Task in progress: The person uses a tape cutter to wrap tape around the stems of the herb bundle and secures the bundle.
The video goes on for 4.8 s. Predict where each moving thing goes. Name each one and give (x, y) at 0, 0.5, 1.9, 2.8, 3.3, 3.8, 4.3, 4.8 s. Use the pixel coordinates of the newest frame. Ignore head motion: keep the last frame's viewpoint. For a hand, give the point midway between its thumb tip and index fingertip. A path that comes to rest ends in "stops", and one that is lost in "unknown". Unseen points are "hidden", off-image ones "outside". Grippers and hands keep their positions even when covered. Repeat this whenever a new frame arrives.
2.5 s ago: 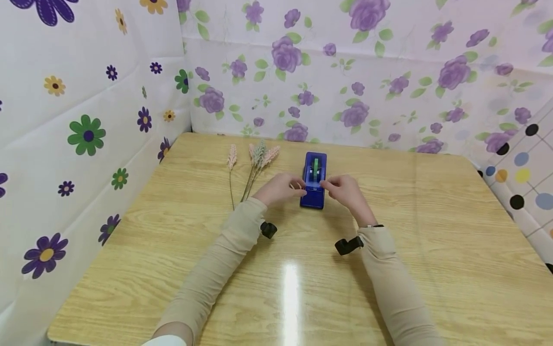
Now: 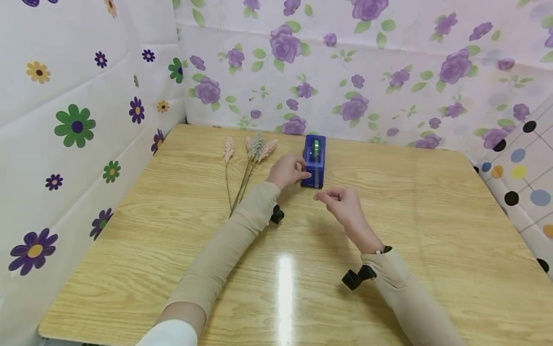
bundle of pink and green herb sprigs: (245, 164) (245, 164) (244, 170) (246, 174) (257, 178) (270, 185) stops
left hand: (305, 172) (304, 169) (236, 180) (254, 183) (274, 188) (293, 192) stops
right hand: (312, 195) (310, 203) (310, 202) (319, 194) (329, 185) (323, 190) (317, 194) (316, 195)

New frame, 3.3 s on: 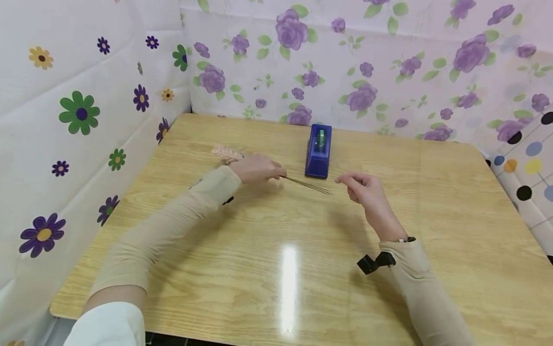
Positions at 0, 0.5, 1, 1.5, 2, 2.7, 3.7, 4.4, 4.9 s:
bundle of pink and green herb sprigs: (261, 169) (274, 176) (276, 177) (273, 174) (274, 177) (274, 178) (275, 173) stops
left hand: (278, 180) (297, 184) (301, 185) (300, 182) (302, 188) (303, 187) (304, 179) stops
right hand: (334, 178) (328, 182) (321, 187) (320, 188) (322, 187) (322, 187) (321, 182) (321, 177) (320, 176)

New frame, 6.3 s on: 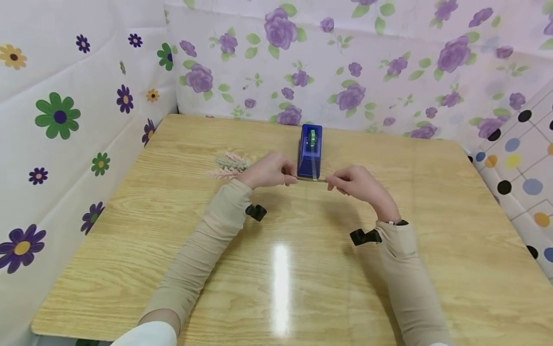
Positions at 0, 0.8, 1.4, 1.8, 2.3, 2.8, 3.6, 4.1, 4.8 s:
left hand: (291, 182) (293, 182) (291, 181) (292, 182) (293, 179) (294, 177) (295, 176) stops

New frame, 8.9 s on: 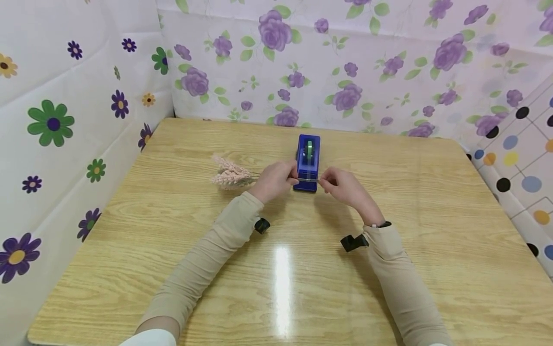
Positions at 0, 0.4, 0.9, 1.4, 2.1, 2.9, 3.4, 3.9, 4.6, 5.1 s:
bundle of pink and green herb sprigs: (262, 177) (264, 180) (264, 180) (262, 174) (263, 179) (259, 184) (258, 186) (258, 189) (261, 182) (264, 186)

